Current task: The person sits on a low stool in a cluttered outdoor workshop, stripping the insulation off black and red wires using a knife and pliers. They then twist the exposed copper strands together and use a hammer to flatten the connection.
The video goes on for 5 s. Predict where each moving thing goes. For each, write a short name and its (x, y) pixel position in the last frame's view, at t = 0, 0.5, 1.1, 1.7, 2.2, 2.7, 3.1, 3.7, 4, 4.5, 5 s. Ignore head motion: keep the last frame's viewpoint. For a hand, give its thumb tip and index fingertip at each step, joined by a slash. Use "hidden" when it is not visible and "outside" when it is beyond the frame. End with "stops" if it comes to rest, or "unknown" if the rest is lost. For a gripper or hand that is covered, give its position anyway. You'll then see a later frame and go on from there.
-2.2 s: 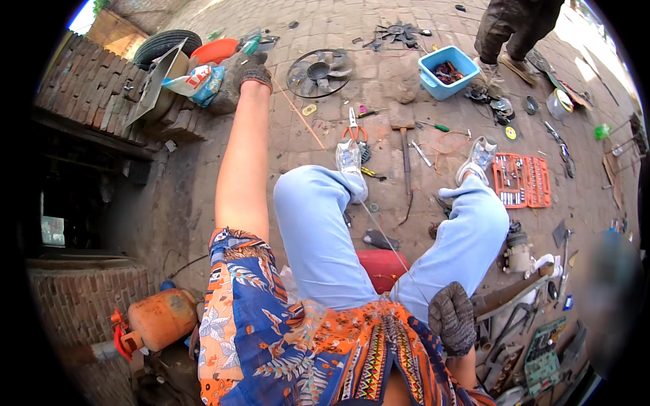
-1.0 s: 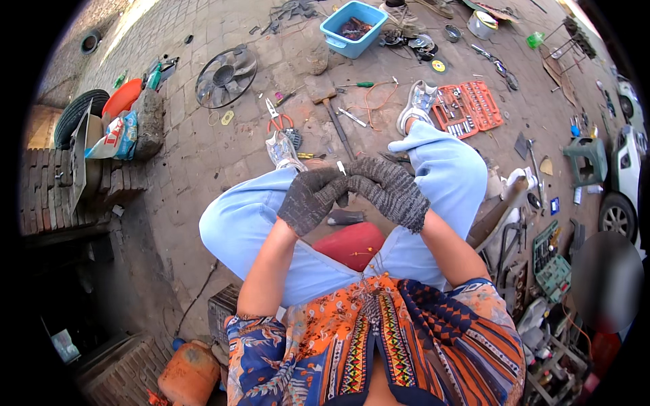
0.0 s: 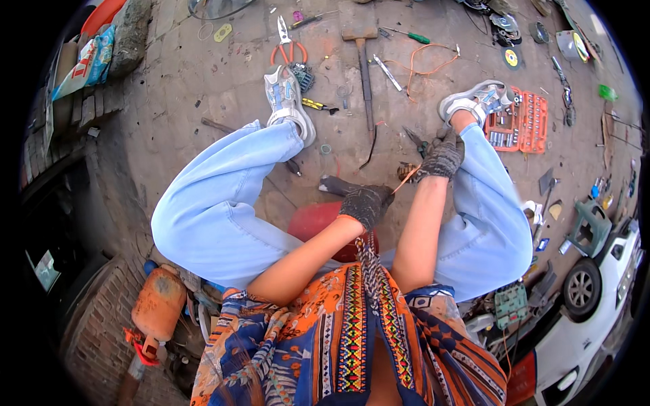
black sheathed cable: (372, 148) (372, 148) (372, 148) (372, 148) (372, 148) (372, 148) (372, 148) (367, 157) (370, 147) (346, 186) (325, 276)
thin orange wire: (407, 179) (421, 107) (419, 98) (411, 102) (425, 87) (441, 77) (430, 68) stops
left hand: (390, 199)/(386, 195) (393, 110)/(388, 109) (391, 96)/(389, 95) (391, 107)/(389, 108) (399, 99)/(397, 98) (391, 100)/(389, 98) (367, 78)/(366, 76) (344, 134)/(346, 130) (353, 125)/(351, 117) (349, 159)/(349, 142) (353, 210)/(360, 181)
right hand: (449, 128)/(444, 131) (459, 83)/(456, 80) (450, 90)/(454, 90) (444, 77)/(456, 80) (460, 63)/(470, 67) (467, 66)/(469, 71) (467, 63)/(478, 63) (382, 124)/(393, 133) (384, 120)/(385, 118) (361, 179)/(360, 169) (372, 211)/(373, 208)

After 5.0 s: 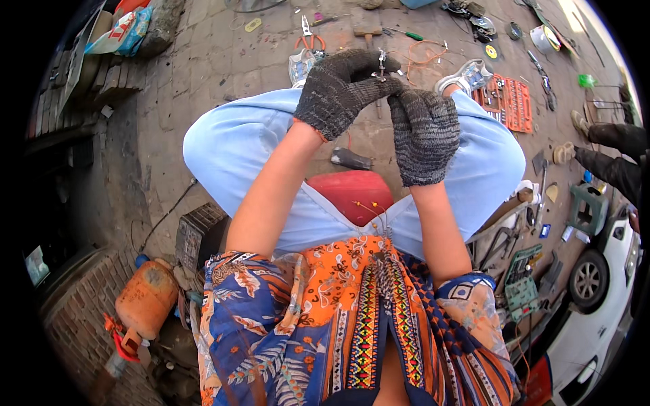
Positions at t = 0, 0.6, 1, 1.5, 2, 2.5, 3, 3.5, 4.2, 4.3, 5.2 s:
black sheathed cable: (384, 81) (389, 91) (392, 97) (360, 111) (326, 360) (356, 173) (312, 159) (378, 145) (327, 49) (353, 23) (378, 58)
left hand: (391, 82)/(393, 66) (309, 69)/(313, 74) (345, 24)/(358, 25) (275, 29)/(313, 16) (338, 340)/(397, 329) (267, 41)/(301, 28) (244, 65)/(279, 47) (298, 33)/(332, 24) outside outside (374, 37)/(374, 35)
right hand: (401, 101)/(403, 89) (378, 147)/(355, 138) (397, 135)/(386, 124) (382, 158)/(382, 146) (344, 332)/(331, 331) (386, 216)/(398, 176) (381, 205)/(366, 185) (402, 207)/(369, 190) (350, 158)/(325, 188) (365, 123)/(354, 154) (385, 85)/(387, 94)

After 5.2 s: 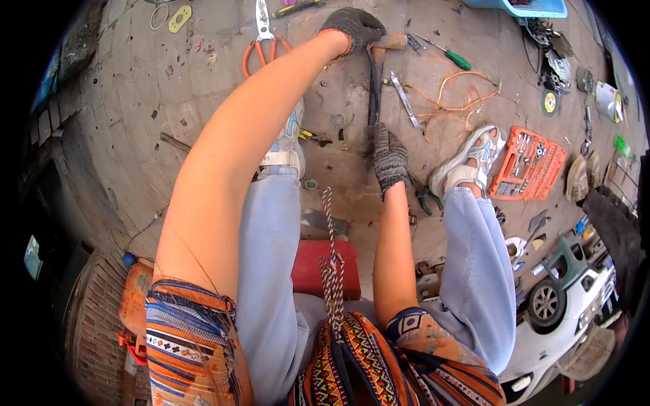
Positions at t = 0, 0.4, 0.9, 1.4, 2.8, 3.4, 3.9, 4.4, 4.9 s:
black sheathed cable: (375, 86) (376, 93) (377, 84) (379, 73) (373, 55) (373, 56) (375, 58) (377, 63) (379, 70)
silver utility knife: (404, 100) (404, 100) (402, 89) (402, 64) (384, 53) (381, 52) (380, 60) (380, 73) (379, 93)
left hand: (377, 34)/(378, 27) (382, 29)/(380, 26) (382, 28)/(380, 26) (381, 28)/(380, 25) (383, 20)/(383, 16) (382, 19)/(383, 15) (384, 19)/(384, 16) (382, 18)/(381, 15) (379, 14)/(375, 15)
right hand: (378, 127)/(378, 133) (387, 132)/(388, 146) (403, 102)/(412, 97) (396, 75)/(405, 73) (384, 61)/(385, 58) (379, 64)/(383, 53) (381, 70)/(381, 66) (384, 83)/(381, 77) (379, 94)/(369, 100)

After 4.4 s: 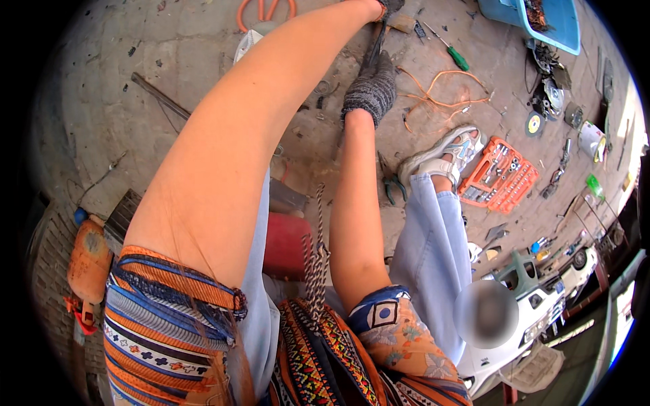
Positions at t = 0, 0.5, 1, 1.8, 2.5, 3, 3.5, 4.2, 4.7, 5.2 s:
black sheathed cable: (378, 43) (377, 50) (376, 52) (392, 49) (347, 122) (450, 231) (466, 377) outside (550, 377) (522, 358)
red and brown wire pair: hidden hidden hidden hidden hidden hidden hidden hidden (488, 360) (459, 348)
silver utility knife: (379, 53) (372, 71) (365, 88) hidden hidden hidden hidden outside stops
left hand: (398, 2)/(396, 0) outside outside (415, 21)/(411, 18) (390, 18)/(406, 12) (514, 265)/(577, 212) unknown
right hand: (382, 61)/(379, 56) (376, 70)/(361, 75) (372, 86)/(355, 86) (394, 73)/(411, 70) (397, 55)/(387, 44) (444, 215)/(444, 167) unknown

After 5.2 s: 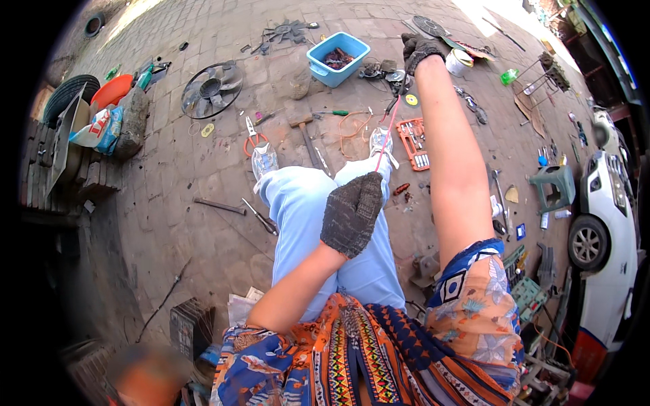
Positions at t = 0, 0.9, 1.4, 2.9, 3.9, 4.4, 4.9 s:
black sheathed cable: (399, 91) (327, 140) (251, 195) (179, 212) (233, 203) (228, 246) (237, 213)
red and brown wire pair: (388, 137) (328, 165) (292, 212) (212, 234) (221, 207) (215, 245) (208, 232)
left hand: (376, 195)/(379, 184) (335, 162)/(326, 140) (220, 136)/(237, 138) (136, 154)/(147, 154) (202, 206)/(213, 185) (175, 219)/(198, 211) (218, 220)/(217, 202)
right hand: (413, 22)/(402, 22) (359, 93)/(333, 87) (376, 190)/(352, 213) (212, 220)/(206, 198) (230, 227)/(225, 220) (248, 274)/(233, 264) (245, 237)/(237, 228)

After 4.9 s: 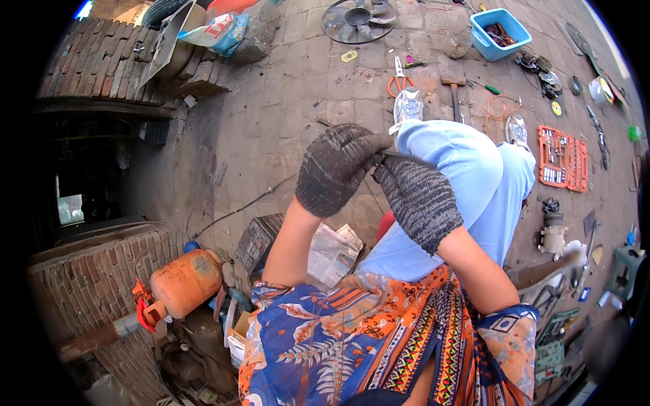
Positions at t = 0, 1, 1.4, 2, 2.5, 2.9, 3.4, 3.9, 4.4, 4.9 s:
black sheathed cable: (398, 154) (309, 103) (273, 123) hidden hidden hidden (372, 165) stops
red and brown wire pair: (341, 158) (327, 137) (396, 154) (391, 158) (364, 163) (375, 175) (408, 204) (437, 203) (450, 194) (449, 188)
left hand: (369, 153)/(376, 134) (316, 96)/(312, 101) (260, 120)/(264, 123) (378, 144)/(385, 131) (329, 125)/(339, 117) (300, 138)/(306, 147) (290, 159)/(317, 148) (348, 170)/(350, 155) (429, 189)/(435, 169) (434, 187)/(439, 155)
right hand: (387, 181)/(380, 167) (337, 151)/(334, 156) (392, 201)/(387, 192) (429, 169)/(401, 172) (414, 194)/(399, 176) (404, 211)/(406, 166) (436, 174)/(421, 167) (438, 181)/(421, 179) (446, 195)/(424, 196) (440, 192)/(422, 199)

